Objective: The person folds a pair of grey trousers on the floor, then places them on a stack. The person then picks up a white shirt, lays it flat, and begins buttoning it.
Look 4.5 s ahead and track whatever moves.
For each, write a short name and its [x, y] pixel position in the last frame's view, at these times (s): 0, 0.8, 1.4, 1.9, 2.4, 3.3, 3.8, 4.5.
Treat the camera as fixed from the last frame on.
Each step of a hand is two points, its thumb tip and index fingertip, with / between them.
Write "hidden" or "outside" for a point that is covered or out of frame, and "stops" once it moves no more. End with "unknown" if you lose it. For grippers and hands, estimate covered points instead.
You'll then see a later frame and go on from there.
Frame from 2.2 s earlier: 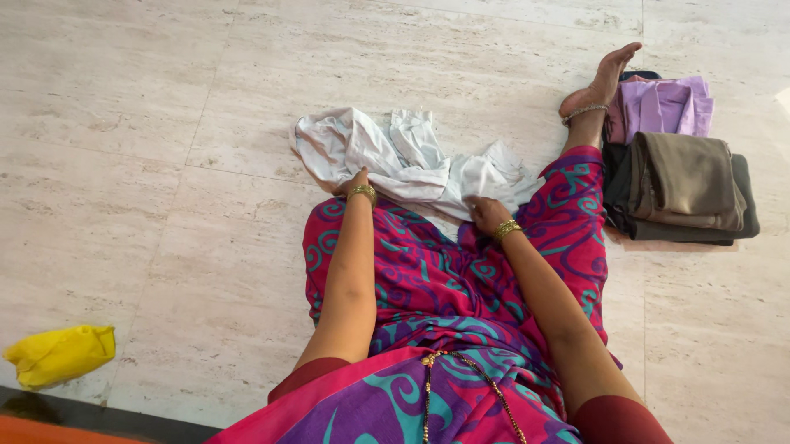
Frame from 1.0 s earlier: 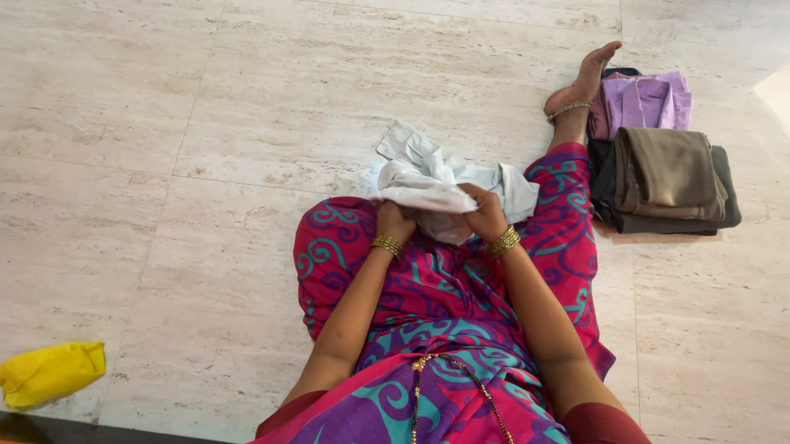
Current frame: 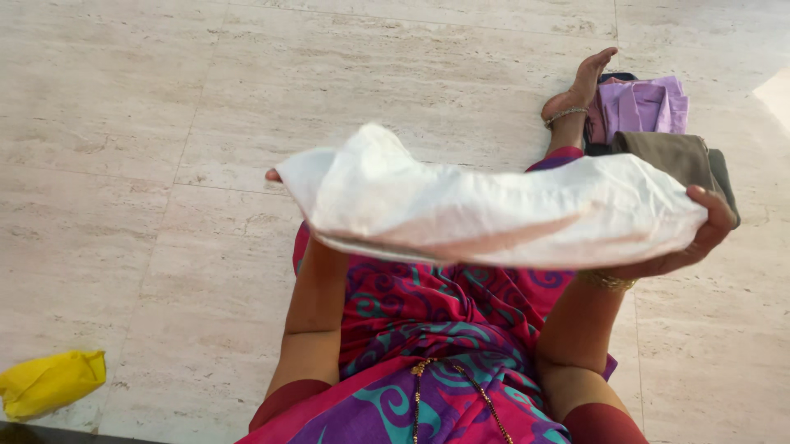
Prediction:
white button-up shirt: [481, 212] [429, 152] [421, 161] [424, 159] [426, 158] [427, 159] stops
left hand: [384, 138]/[364, 106] [378, 180]/[357, 177] [405, 248]/[398, 236] [426, 245]/[423, 245] [424, 227]/[419, 231] stops
right hand: [681, 197]/[712, 173] [502, 194]/[502, 191] [504, 207]/[499, 208] [439, 229]/[438, 224] [429, 235]/[429, 233] [428, 226]/[430, 227] stops

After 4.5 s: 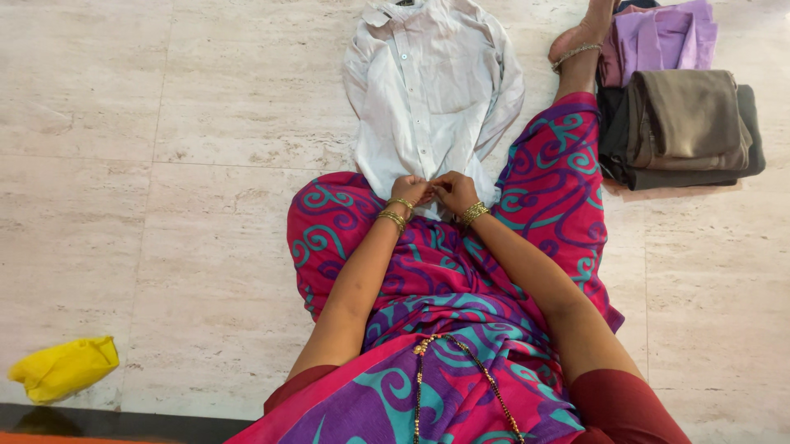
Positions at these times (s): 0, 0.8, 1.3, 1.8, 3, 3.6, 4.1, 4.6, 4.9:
white button-up shirt: [431, 102] [433, 113] [432, 112] [433, 112] [428, 112] [429, 129] stops
right hand: [436, 187]/[434, 181] [440, 178]/[438, 172] [436, 182]/[437, 179] [433, 189]/[432, 181] [440, 180]/[439, 174] [435, 217]/[429, 212] [434, 180]/[437, 176] [426, 194]/[428, 182] [426, 196]/[425, 187]

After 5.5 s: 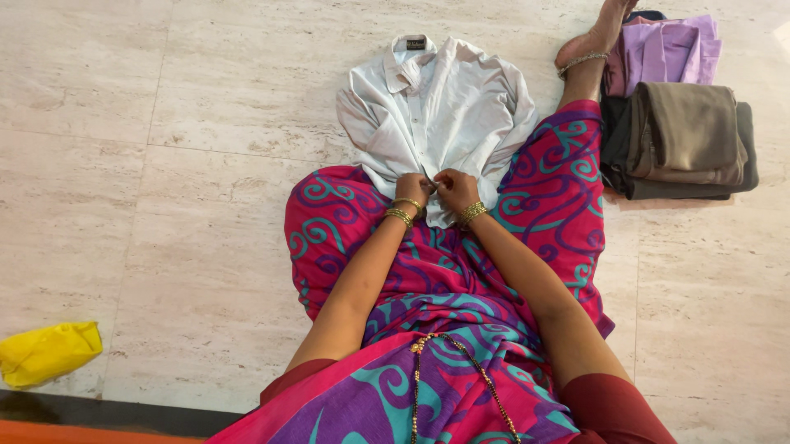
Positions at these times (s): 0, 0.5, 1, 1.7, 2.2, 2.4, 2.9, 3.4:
left hand: [428, 182]/[428, 182] [429, 201]/[419, 197] [425, 174]/[413, 171] [432, 183]/[420, 182] [437, 176]/[432, 177] [437, 174]/[433, 175] [429, 179]/[428, 175] [434, 180]/[433, 159]
right hand: [440, 185]/[437, 178] [438, 203]/[436, 197] [440, 218]/[438, 215] [433, 182]/[435, 181] [436, 175]/[437, 171] [436, 173]/[436, 172] [435, 179]/[438, 176] [435, 173]/[445, 170]

